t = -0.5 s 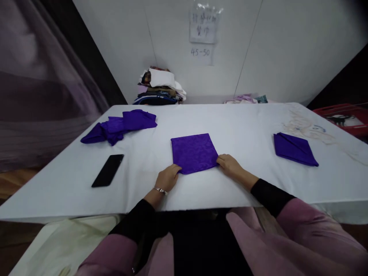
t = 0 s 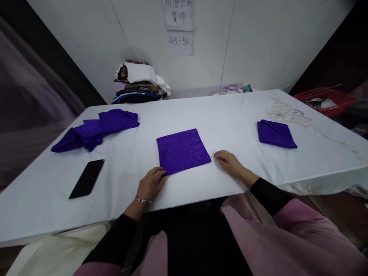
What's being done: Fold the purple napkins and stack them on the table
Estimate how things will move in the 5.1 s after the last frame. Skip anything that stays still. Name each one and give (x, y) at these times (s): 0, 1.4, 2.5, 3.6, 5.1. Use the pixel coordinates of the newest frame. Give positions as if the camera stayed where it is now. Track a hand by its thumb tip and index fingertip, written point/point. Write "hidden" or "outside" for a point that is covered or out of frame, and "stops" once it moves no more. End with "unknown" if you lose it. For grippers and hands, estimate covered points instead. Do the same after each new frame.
purple napkin: (183, 151) (181, 155) (181, 154) (182, 152) (198, 151)
left hand: (165, 176)/(167, 172) (176, 146)/(170, 141) (170, 139)/(162, 134) (166, 175)/(165, 166) (174, 156)/(178, 149)
right hand: (219, 159)/(212, 158) (177, 142)/(179, 134) (181, 146)/(184, 135) (218, 161)/(210, 154) (220, 142)/(218, 137)

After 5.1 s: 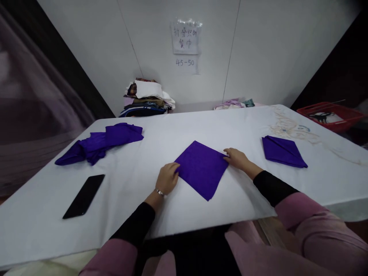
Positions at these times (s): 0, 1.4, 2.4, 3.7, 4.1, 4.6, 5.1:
purple napkin: (202, 168) (199, 160) (200, 159) (198, 158) stops
left hand: (177, 173)/(181, 165) (201, 178)/(199, 169) (205, 168)/(198, 174) (190, 157)/(188, 156) (185, 157)/(186, 155) (182, 162)/(180, 156) (180, 161)/(180, 156)
right hand: (224, 158)/(222, 153) (209, 170)/(210, 173) (206, 172)/(208, 170) (200, 150)/(202, 153) (201, 150)/(202, 150) stops

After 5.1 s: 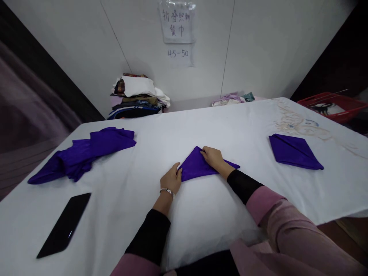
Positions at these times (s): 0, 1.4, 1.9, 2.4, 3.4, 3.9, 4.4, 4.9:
left hand: (180, 169)/(179, 163) (179, 168)/(175, 163) (206, 171)/(200, 158) unknown
right hand: (202, 152)/(203, 152) (200, 151)/(202, 149) (200, 150)/(202, 146) (233, 165)/(232, 155) (233, 165)/(230, 162) (237, 166)/(234, 166) (234, 166)/(237, 168) (231, 165)/(235, 168)

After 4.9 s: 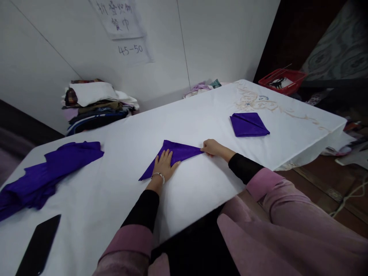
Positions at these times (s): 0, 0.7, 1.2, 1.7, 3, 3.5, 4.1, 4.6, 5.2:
purple napkin: (173, 153) (172, 156) (173, 155) (171, 157) (172, 164) (176, 170) (177, 173) stops
right hand: (200, 151)/(204, 153) (178, 163)/(176, 151) unknown

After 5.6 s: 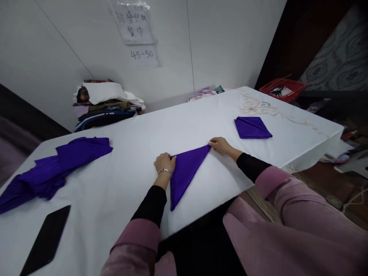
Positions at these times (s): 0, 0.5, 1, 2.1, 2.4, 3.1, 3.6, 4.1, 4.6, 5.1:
purple napkin: (185, 170) (186, 170) (186, 171) (185, 171) (186, 168) (184, 164) (183, 164) stops
left hand: (174, 156)/(171, 158) (174, 157)/(172, 160) (173, 158)/(171, 158) (166, 168)/(170, 169) (165, 176)/(171, 177) (170, 176)/(169, 179) (168, 177)/(170, 180) (166, 173)/(166, 168) stops
right hand: (209, 144)/(208, 143) (206, 143)/(205, 142) (196, 202)/(181, 192) (196, 189)/(187, 190) (193, 173)/(191, 172) (189, 158)/(189, 158) (187, 154)/(188, 154) (186, 149)/(186, 144) (184, 148)/(183, 143) (182, 148)/(181, 143)

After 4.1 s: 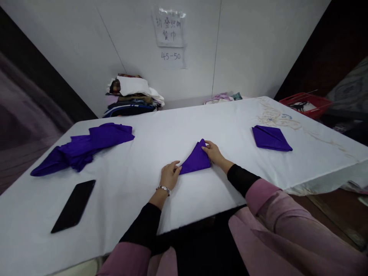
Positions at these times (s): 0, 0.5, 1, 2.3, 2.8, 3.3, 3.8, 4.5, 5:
purple napkin: (197, 160) (195, 160) (195, 159) (195, 160) (201, 167) (199, 167) (198, 169) stops
left hand: (180, 167)/(181, 163) (180, 168)/(180, 164) (180, 168)/(180, 165) (179, 168)/(177, 167) (187, 161)/(187, 156) (209, 176)/(203, 163) (185, 166)/(184, 159) (178, 167)/(178, 168) (180, 171)/(180, 167)
right hand: (202, 147)/(201, 142) (199, 146)/(198, 141) (198, 146)/(196, 141) (200, 146)/(199, 144) (214, 159)/(211, 153) (215, 158)/(212, 151) (203, 172)/(200, 159) unknown

